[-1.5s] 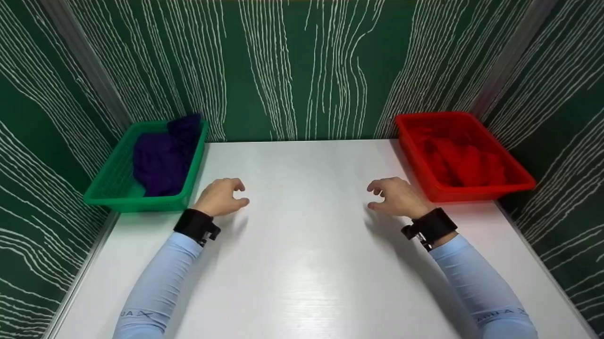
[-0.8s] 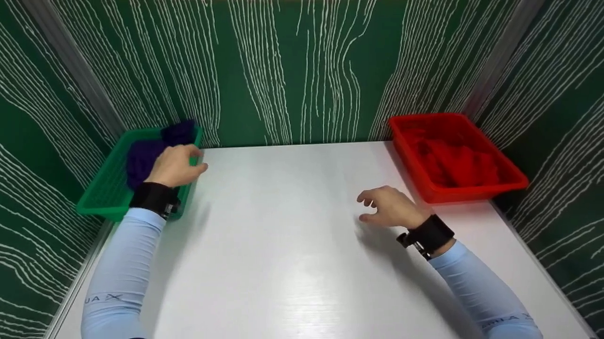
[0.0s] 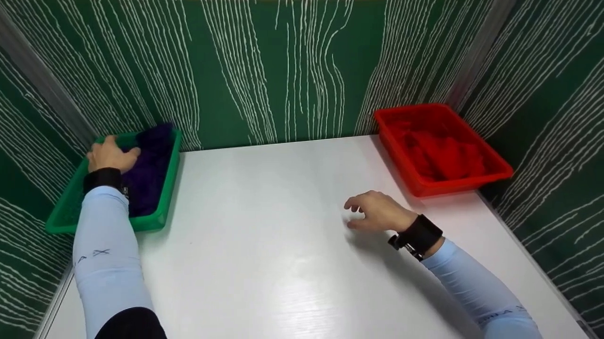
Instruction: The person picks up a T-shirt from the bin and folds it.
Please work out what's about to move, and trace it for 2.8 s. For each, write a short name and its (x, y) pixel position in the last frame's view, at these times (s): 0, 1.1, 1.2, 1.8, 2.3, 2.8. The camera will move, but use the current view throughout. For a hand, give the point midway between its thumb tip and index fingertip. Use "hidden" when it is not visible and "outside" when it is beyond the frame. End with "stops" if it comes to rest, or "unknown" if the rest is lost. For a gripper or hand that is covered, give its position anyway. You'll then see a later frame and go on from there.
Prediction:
purple T-shirt: (148, 171) (141, 159) (142, 161) (147, 159) (158, 127) hidden
left hand: (137, 139) (150, 183) (146, 179) (135, 140) (148, 103) unknown
right hand: (360, 215) (358, 224) (359, 223) (354, 223) (350, 226) unknown

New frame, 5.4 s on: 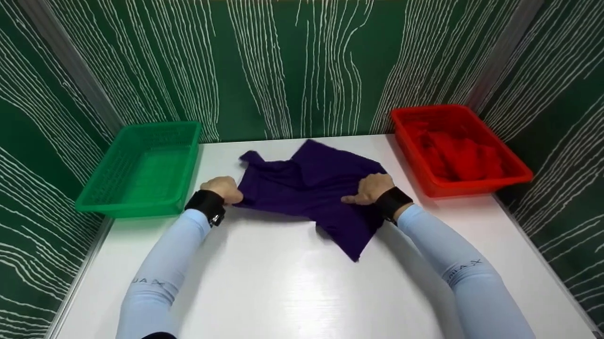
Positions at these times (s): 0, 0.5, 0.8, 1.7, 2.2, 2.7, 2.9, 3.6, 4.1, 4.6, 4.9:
purple T-shirt: (311, 188) (311, 192) (310, 207) (309, 209) (310, 207) (310, 206) (308, 207) (312, 206) (312, 205) (312, 204) (309, 193)
left hand: (246, 197) (284, 196) (270, 212) (275, 188) (272, 187) (273, 198) (268, 226) (248, 253) (246, 243) (239, 244) (238, 206)
right hand: (367, 197) (349, 196) (353, 207) (359, 162) (368, 170) (365, 197) (373, 223) (391, 277) (390, 259) (387, 245) (385, 203)

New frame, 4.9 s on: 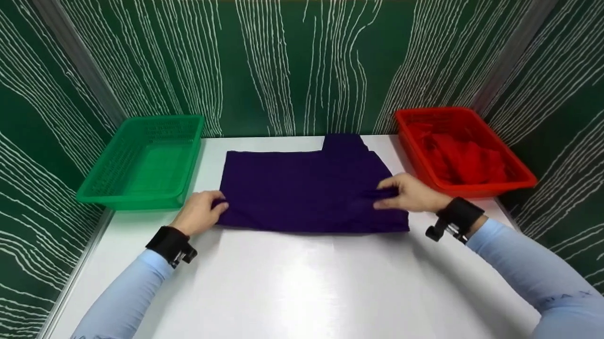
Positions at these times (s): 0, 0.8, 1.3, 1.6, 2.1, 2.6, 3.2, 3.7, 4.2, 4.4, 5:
left hand: (239, 202) (247, 172) (238, 189) (275, 195) (326, 204) (292, 197) (262, 197) (259, 203) (253, 201) (251, 183) (252, 164)
right hand: (387, 204) (377, 157) (378, 194) (376, 189) (329, 203) (363, 197) (397, 199) (400, 207) (397, 196) (386, 168) (375, 158)

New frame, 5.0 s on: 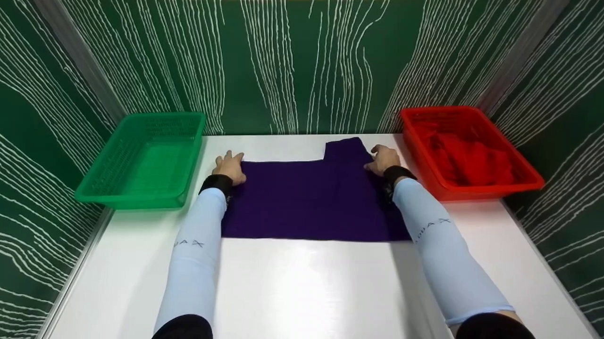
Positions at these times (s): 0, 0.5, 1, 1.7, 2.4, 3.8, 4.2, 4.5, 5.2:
purple T-shirt: (314, 199) (315, 201) (314, 201) (314, 200) (316, 209) (309, 213) stops
left hand: (254, 163) (257, 171) (252, 169) (247, 162) (239, 183) (294, 194) (319, 192) (308, 190) (261, 190)
right hand: (379, 157) (375, 157) (374, 156) (374, 142) (399, 149) (344, 205) (320, 200) (327, 199) (386, 206)

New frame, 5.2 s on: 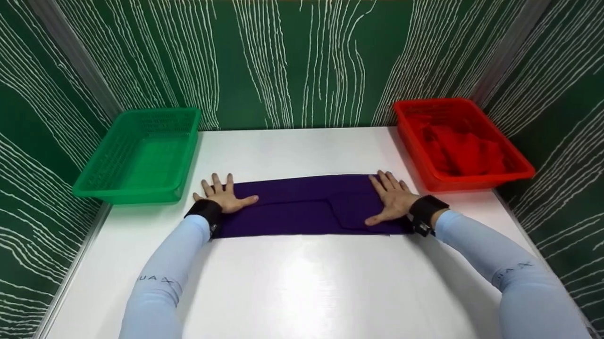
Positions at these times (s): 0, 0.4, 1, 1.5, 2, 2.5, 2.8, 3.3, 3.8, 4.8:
purple T-shirt: (308, 205) (308, 205) (301, 206) (301, 196) (305, 200) (313, 198) (310, 198) (311, 197) (310, 197) (308, 186)
left hand: (256, 183) (243, 184) (258, 195) (271, 202) (308, 224) (326, 220) (314, 239) (298, 273) (304, 262) (304, 218)
right hand: (380, 197) (392, 198) (356, 222) (349, 190) (333, 170) (325, 162) (329, 186) (353, 265) (356, 262) (346, 223)

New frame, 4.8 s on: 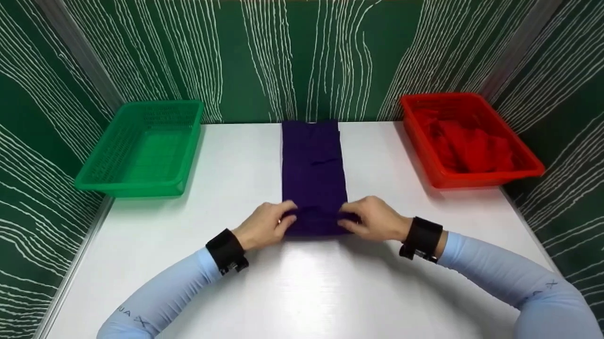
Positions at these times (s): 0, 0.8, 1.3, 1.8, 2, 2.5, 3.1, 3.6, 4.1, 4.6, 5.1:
purple T-shirt: (313, 182) (313, 168) (314, 167) (312, 161) (312, 161) (312, 165) (313, 167) (313, 167) (312, 169) (315, 185) (319, 192)
left hand: (309, 214) (305, 156) (302, 159) (326, 180) (325, 185) (321, 190) (299, 193) (302, 202) (299, 203) (301, 222) (301, 223)
right hand: (351, 220) (344, 162) (344, 158) (322, 174) (319, 180) (331, 185) (353, 194) (352, 202) (354, 205) (363, 220) (369, 214)

